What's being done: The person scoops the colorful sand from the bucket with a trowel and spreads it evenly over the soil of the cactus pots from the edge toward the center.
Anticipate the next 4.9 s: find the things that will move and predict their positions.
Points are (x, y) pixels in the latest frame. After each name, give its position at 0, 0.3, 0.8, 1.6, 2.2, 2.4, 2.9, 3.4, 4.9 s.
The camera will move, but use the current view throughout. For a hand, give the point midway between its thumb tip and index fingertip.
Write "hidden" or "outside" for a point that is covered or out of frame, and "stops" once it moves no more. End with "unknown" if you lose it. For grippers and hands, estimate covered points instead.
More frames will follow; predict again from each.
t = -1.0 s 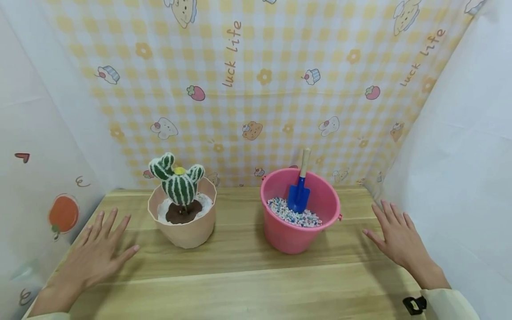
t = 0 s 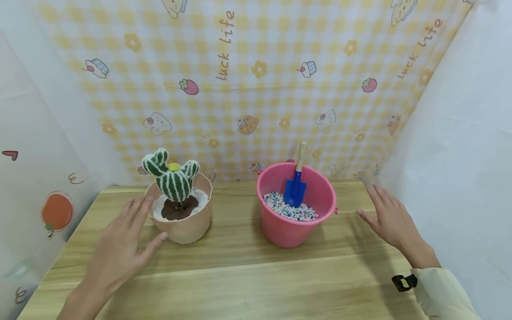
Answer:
blue trowel with wooden handle: (297, 177) (297, 177) (297, 177) (297, 177) (297, 177) (296, 176) (301, 178) (300, 176) (293, 192)
left hand: (154, 216) (187, 212) (238, 200) (258, 189) (263, 189) stops
right hand: (362, 199) (357, 191) (343, 169) (317, 152) (298, 145) (295, 146) (303, 155) (302, 154) (294, 171)

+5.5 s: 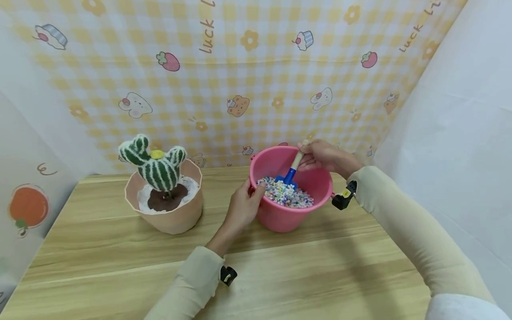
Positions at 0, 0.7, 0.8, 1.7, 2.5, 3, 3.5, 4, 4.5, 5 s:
blue trowel with wooden handle: (290, 174) (298, 166) (299, 164) (307, 158) (301, 148) (284, 142) (261, 144) (240, 151) (227, 155) (221, 157)
left hand: (258, 177) (258, 177) (258, 177) (258, 177) (227, 176) (112, 192) (109, 188) (124, 182) (125, 186) (124, 192)
right hand: (294, 151) (307, 143) (310, 141) (322, 136) (321, 127) (306, 122) (283, 124) (260, 131) (245, 135) (238, 137)

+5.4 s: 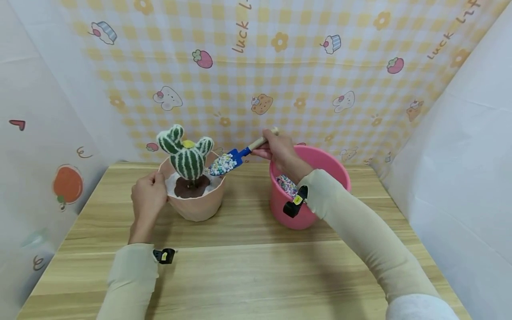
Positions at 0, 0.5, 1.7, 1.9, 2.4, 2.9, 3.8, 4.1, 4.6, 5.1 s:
blue trowel with wooden handle: (242, 154) (241, 154) (240, 150) (245, 148) (281, 136) (308, 137) (319, 151) (319, 155) (317, 159) (312, 163)
left hand: (155, 181) (158, 179) (161, 177) (160, 173) (156, 167) (175, 165) (260, 171) (266, 172) (273, 171) (275, 172)
right hand: (259, 133) (257, 132) (255, 126) (261, 123) (303, 115) (332, 117) (338, 129) (335, 133) (328, 138) (321, 142)

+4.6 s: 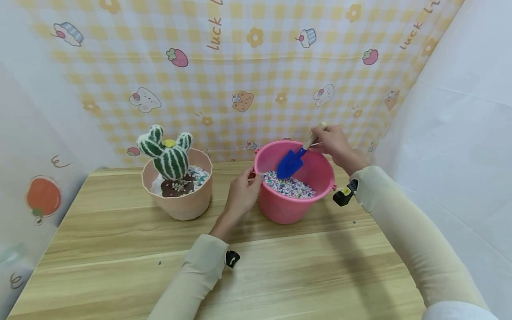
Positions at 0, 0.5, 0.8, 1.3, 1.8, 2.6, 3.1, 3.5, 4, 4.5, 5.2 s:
blue trowel with wooden handle: (300, 154) (295, 158) (294, 160) (289, 167) (285, 172) (289, 169) (289, 169) (289, 167) (292, 164) (294, 163) (298, 159)
right hand: (309, 132) (303, 137) (300, 140) (295, 148) (291, 152) (296, 148) (296, 146) (296, 145) (300, 143) (304, 141) (312, 138)

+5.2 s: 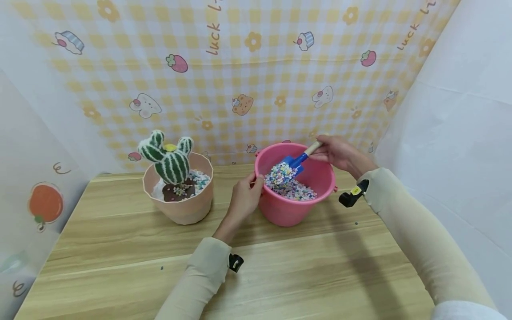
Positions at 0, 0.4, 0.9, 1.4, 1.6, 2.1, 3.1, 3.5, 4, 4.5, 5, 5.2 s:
blue trowel with wooden handle: (298, 161) (303, 157) (306, 153) (306, 151) (306, 150) (303, 147) (285, 142) (276, 141) (263, 142) (249, 144) (237, 149) (234, 149)
left hand: (261, 176) (260, 174) (259, 172) (257, 171) (253, 171) (221, 175) (129, 182) (138, 177) (141, 179) (143, 183) stops
right hand: (311, 139) (319, 136) (323, 133) (325, 130) (325, 129) (322, 127) (306, 123) (297, 121) (284, 121) (269, 124) (254, 128) (250, 130)

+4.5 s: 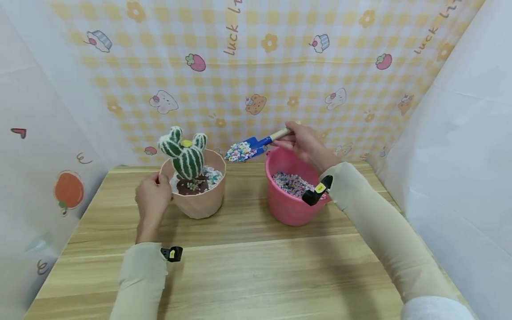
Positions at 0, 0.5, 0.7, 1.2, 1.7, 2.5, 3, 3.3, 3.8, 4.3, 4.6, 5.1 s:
blue trowel with wooden handle: (262, 143) (249, 147) (246, 147) (239, 151) (236, 152) (231, 153) (237, 145) (265, 132) (309, 134) (316, 150) (309, 159) (304, 164)
left hand: (159, 176) (159, 178) (160, 177) (156, 170) (157, 169) (158, 172) (159, 173) (156, 169) (209, 165) (265, 172) (271, 172) (271, 172)
right hand: (281, 124) (267, 127) (263, 129) (256, 131) (251, 131) (243, 131) (252, 121) (286, 109) (327, 110) (324, 128) (313, 138) (306, 143)

